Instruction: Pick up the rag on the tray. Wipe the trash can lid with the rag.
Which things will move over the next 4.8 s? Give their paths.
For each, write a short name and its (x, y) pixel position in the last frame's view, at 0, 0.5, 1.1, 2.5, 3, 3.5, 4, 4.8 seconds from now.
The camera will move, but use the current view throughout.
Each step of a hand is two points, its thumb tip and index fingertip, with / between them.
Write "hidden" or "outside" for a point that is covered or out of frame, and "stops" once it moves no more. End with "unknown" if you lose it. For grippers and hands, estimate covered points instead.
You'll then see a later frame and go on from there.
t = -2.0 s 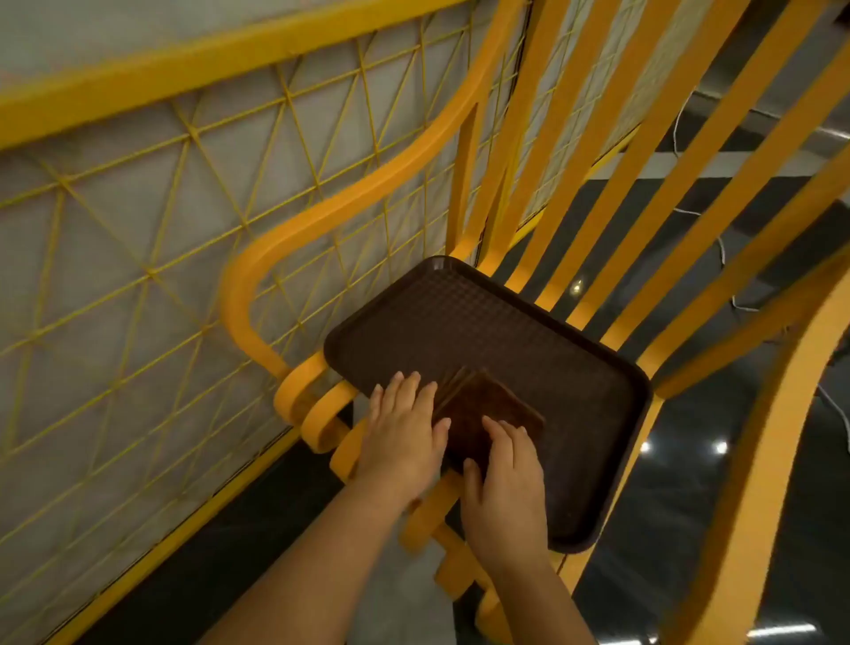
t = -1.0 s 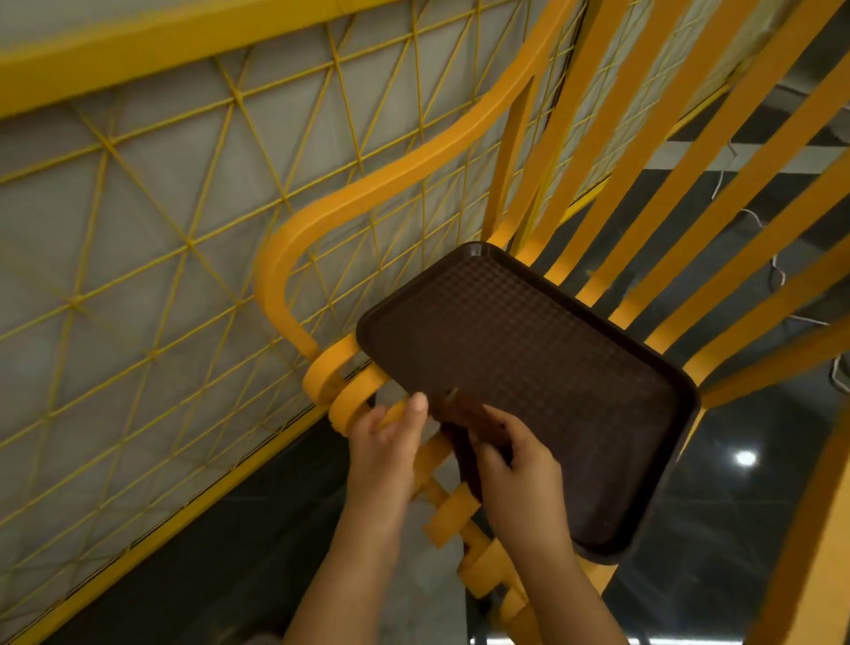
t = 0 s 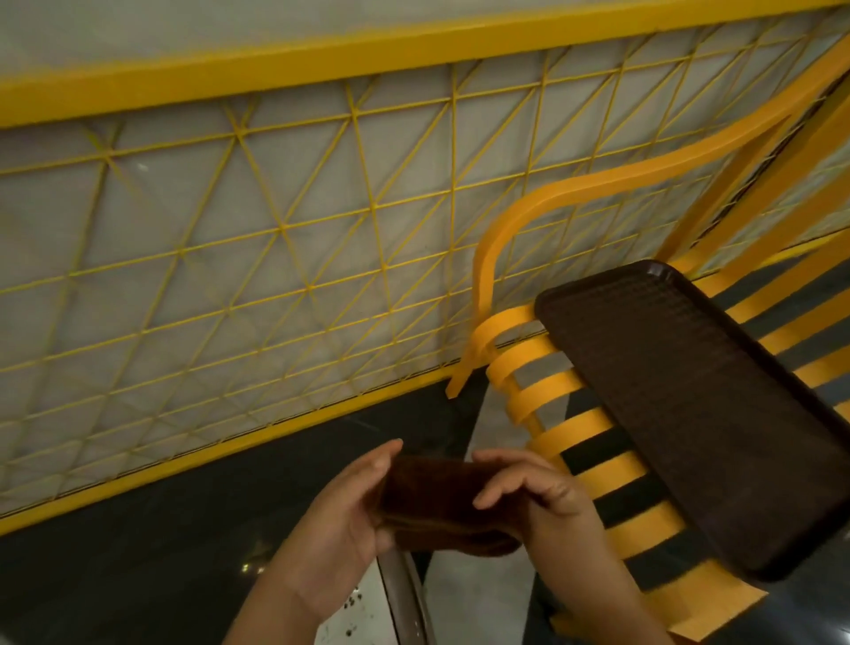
dark brown rag: (446, 503) (402, 545) (405, 612) (434, 641) outside (395, 638) outside (409, 635)
small beige trash can with white swing lid: (369, 614) (369, 614) (369, 614) (369, 614) (369, 614) (369, 614) (369, 614) (334, 606)
left hand: (393, 466)/(413, 449) (379, 562)/(364, 514) outside/(351, 644) outside/(310, 630) outside/(327, 580) (356, 633)/(323, 571) stops
right hand: (485, 483)/(483, 501) (419, 529)/(427, 497) (410, 588)/(415, 557) (435, 612)/(424, 583) outside outside/(382, 629) outside (410, 644)/(402, 618)

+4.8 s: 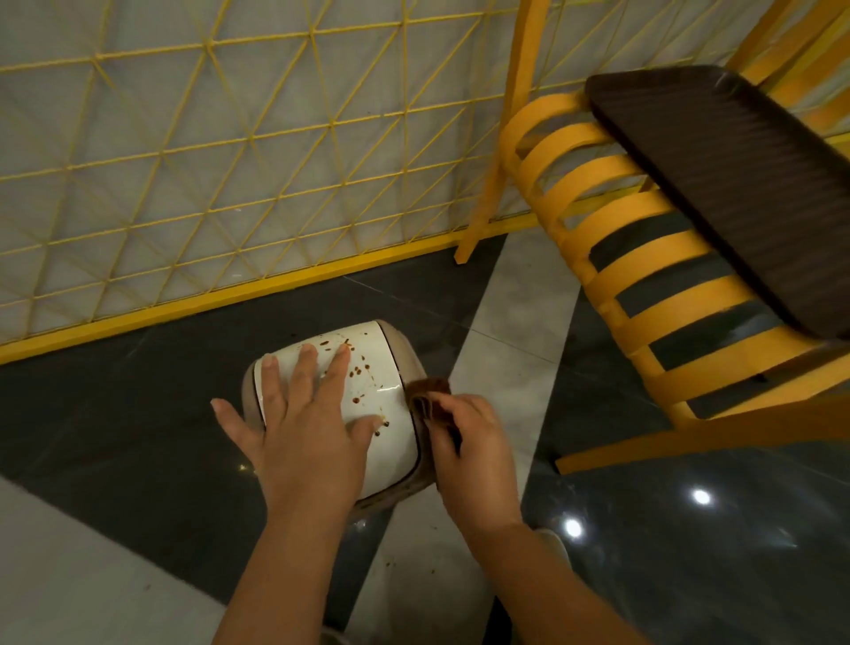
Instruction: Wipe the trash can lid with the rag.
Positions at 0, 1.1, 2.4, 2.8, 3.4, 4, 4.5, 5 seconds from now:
dark brown rag: (432, 406) (461, 486) (410, 564) (408, 563) (412, 575) (427, 481) (419, 494) (420, 495)
small beige trash can with white swing lid: (340, 418) (342, 417) (324, 432) stops
left hand: (374, 400)/(339, 333) (380, 407)/(340, 335) (387, 422)/(348, 342) stops
right hand: (431, 418)/(422, 394) (459, 470)/(453, 444) (405, 516)/(403, 495) (413, 494)/(403, 492) (409, 518)/(403, 509) (428, 429)/(432, 426) (419, 429)/(413, 423) (421, 429)/(412, 422)

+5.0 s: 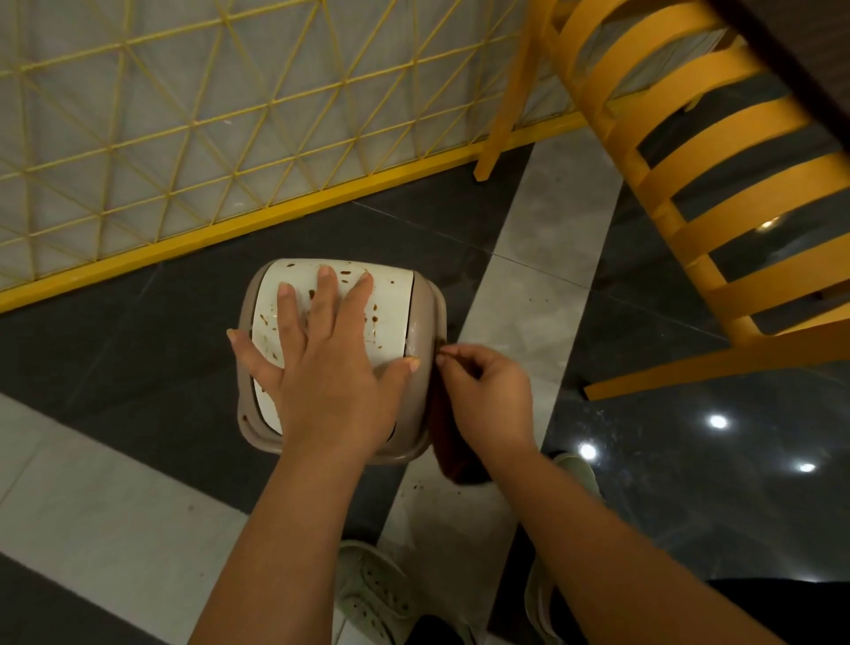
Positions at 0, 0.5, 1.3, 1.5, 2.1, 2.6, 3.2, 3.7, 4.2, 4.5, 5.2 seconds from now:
dark brown rag: (448, 423) (440, 465) (444, 419) (439, 401) (445, 455) (459, 329) (395, 494) (420, 446) (413, 401) (405, 416) (388, 425)
small beige trash can with white swing lid: (341, 360) (339, 359) (338, 359) (338, 357) (336, 358) (339, 355) (313, 399) (300, 389) stops
left hand: (407, 346)/(361, 261) (404, 343)/(359, 258) (402, 343)/(360, 261) (402, 341)/(360, 259) (402, 342)/(360, 260) (404, 342)/(362, 259) (377, 411)/(339, 315) (382, 386)/(317, 293) (352, 380)/(317, 294) (302, 390)/(313, 293) (331, 375)/(318, 298)
right hand: (446, 355)/(435, 348) (437, 390)/(428, 383) (443, 350)/(432, 345) (440, 333)/(433, 325) (447, 397)/(444, 388) (440, 272)/(441, 274) (412, 433)/(398, 437) (422, 388)/(420, 383) (411, 352)/(414, 329) (400, 380)/(396, 358) (387, 387)/(383, 362)

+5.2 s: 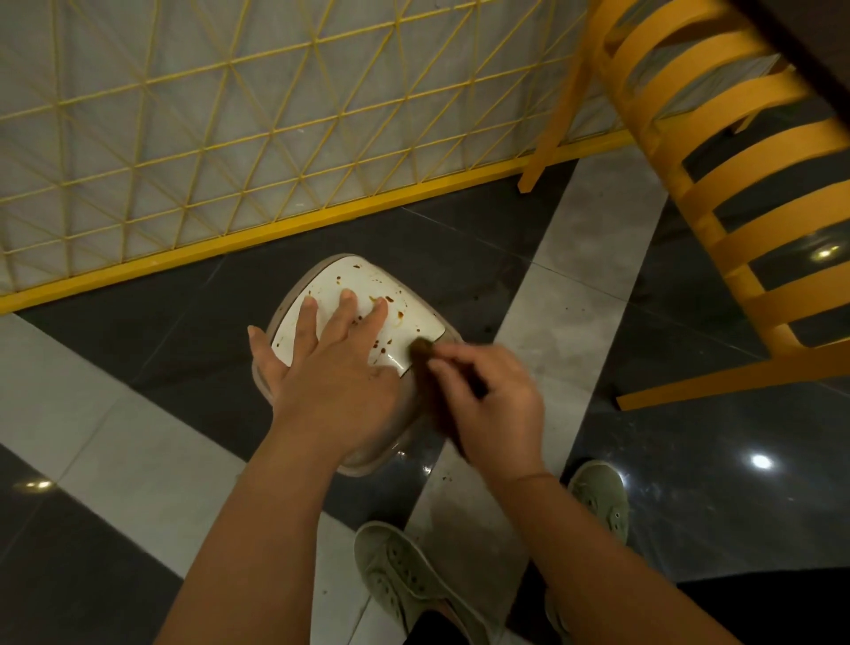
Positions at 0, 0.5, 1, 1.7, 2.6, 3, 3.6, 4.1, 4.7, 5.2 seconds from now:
dark brown rag: (437, 396) (457, 413) (418, 373) (432, 426) (419, 457) (425, 411) (424, 489) (421, 492) (416, 497) (427, 438)
small beige trash can with white swing lid: (357, 360) (344, 362) (329, 369) (328, 364) (322, 364) (321, 361) (356, 374) stops
left hand: (389, 349)/(382, 282) (405, 386)/(365, 283) (385, 407)/(336, 298) (385, 408)/(334, 294) (371, 395)/(313, 295) (367, 394)/(321, 292) (399, 410)/(361, 300) (397, 407)/(364, 295) (395, 409)/(362, 297) (407, 407)/(363, 295)
right hand: (438, 363)/(436, 341) (452, 357)/(443, 352) (422, 344)/(414, 327) (428, 379)/(423, 368) (408, 413)/(405, 404) (409, 356)/(406, 349) (425, 426)/(432, 426) (421, 427)/(423, 427) (422, 428)/(424, 428) (442, 391)/(451, 371)

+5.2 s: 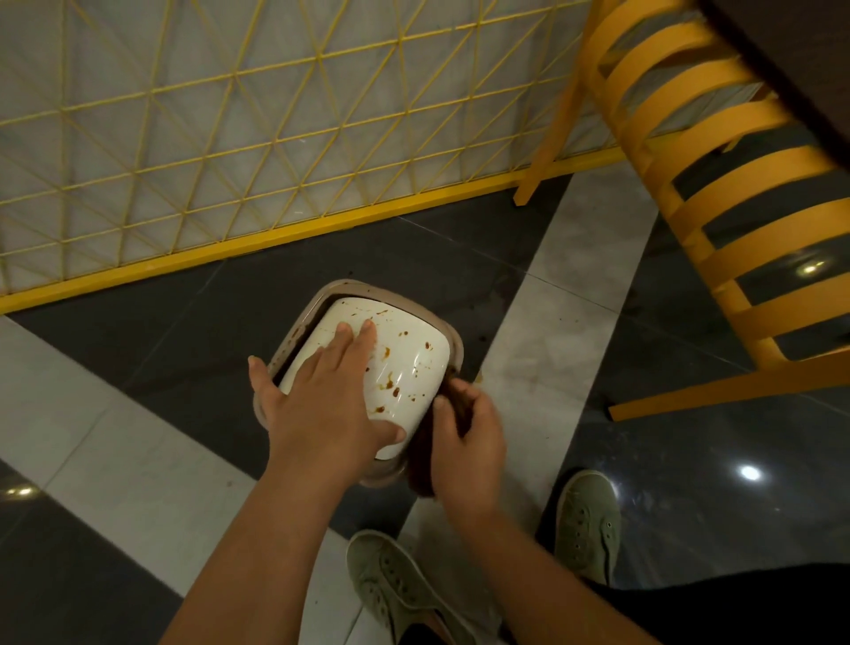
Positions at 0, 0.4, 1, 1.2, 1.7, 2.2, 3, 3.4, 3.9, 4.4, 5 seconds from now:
dark brown rag: (424, 446) (420, 381) (441, 390) (425, 410) (376, 446) (393, 447) (445, 385) (477, 485) (442, 398) (443, 466) (443, 426)
small beige trash can with white swing lid: (360, 380) (361, 380) (360, 380) (363, 381) (362, 383) (362, 381) (362, 377) (360, 384) (359, 376) (348, 373) (342, 374)
left hand: (404, 415)/(363, 304) (408, 413)/(365, 305) (405, 393)/(367, 311) (361, 354)/(369, 311) (360, 354)/(371, 315) (367, 358)/(368, 313) (397, 391)/(366, 303) (375, 406)/(375, 312) (412, 383)/(375, 301) (383, 398)/(373, 302) (396, 403)/(376, 307)
right hand: (439, 399)/(448, 380) (428, 349)/(428, 320) (448, 356)/(451, 328) (418, 413)/(414, 383) (369, 474)/(356, 447) (399, 465)/(380, 445) (448, 342)/(440, 323) (483, 440)/(485, 421) (438, 361)/(430, 342) (441, 421)/(436, 404) (438, 372)/(433, 362)

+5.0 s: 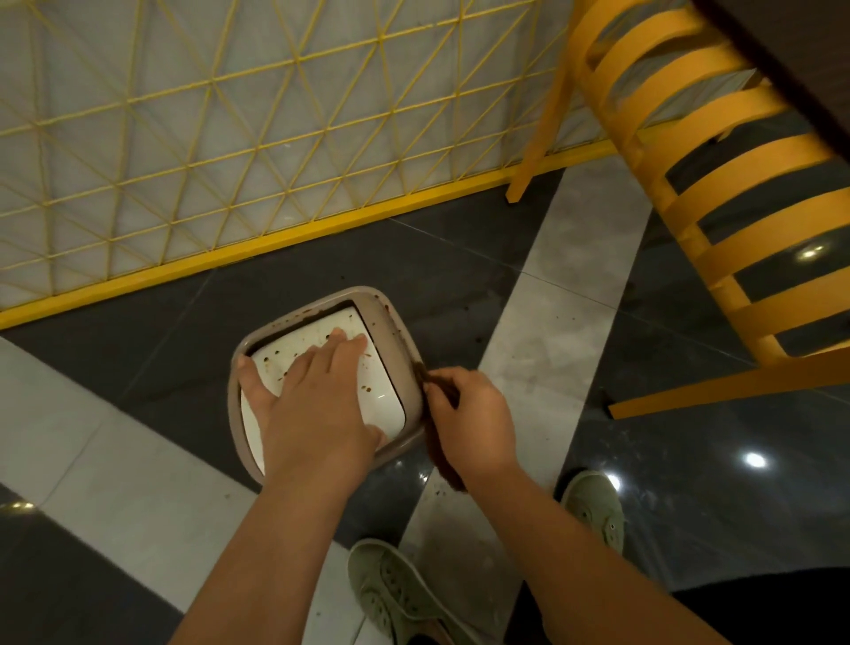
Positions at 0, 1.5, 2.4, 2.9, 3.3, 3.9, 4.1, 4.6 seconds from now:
dark brown rag: (437, 436) (458, 479) (440, 516) (451, 505) (458, 404) (448, 478) (420, 494) (433, 457)
small beige trash can with white swing lid: (329, 388) (342, 402) (346, 400) (347, 396) (347, 394) (344, 418) (340, 413) (311, 423)
left hand: (387, 415)/(362, 318) (394, 436)/(382, 332) (399, 436)/(384, 333) (399, 431)/(386, 330) (400, 428)/(386, 326) (416, 469)/(396, 363) (415, 466)/(396, 360) (402, 503)/(366, 359)
right hand: (430, 381)/(425, 370) (457, 413)/(457, 413) (449, 446)/(445, 440) (452, 435)/(448, 429) (429, 344)/(427, 342) (442, 417)/(442, 416) (411, 455)/(404, 436) (430, 414)/(422, 400)

